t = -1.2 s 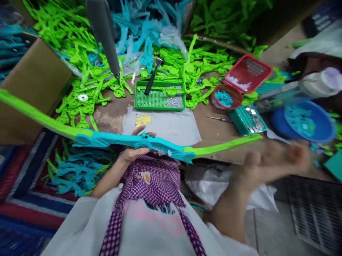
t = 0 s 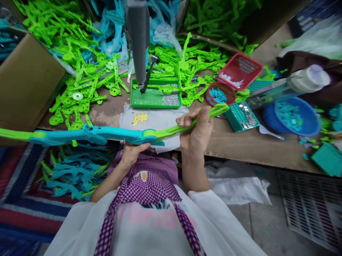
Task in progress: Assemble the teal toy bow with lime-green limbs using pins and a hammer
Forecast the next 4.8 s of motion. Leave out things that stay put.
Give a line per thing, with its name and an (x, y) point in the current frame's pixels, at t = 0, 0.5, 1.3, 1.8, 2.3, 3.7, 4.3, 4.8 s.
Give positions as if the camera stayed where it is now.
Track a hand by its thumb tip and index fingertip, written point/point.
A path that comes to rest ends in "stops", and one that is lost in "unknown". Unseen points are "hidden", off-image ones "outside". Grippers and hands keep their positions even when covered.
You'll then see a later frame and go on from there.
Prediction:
teal toy bow with lime-green limbs: (94, 134) (98, 131) (94, 131) (99, 131) (97, 133) (112, 132) (121, 141) (100, 138)
left hand: (150, 142)/(143, 131) (149, 148)/(142, 135) (150, 141)/(139, 127) (154, 140)/(143, 127) (153, 139)/(144, 129) (166, 149)/(160, 132) (162, 155)/(157, 149) (150, 142)/(144, 134)
right hand: (205, 102)/(191, 117) (167, 91)/(166, 99) (244, 99)/(205, 105) (235, 96)/(201, 106) (227, 86)/(197, 101) (175, 144)/(173, 149) (173, 151)/(174, 152) (166, 146)/(165, 135)

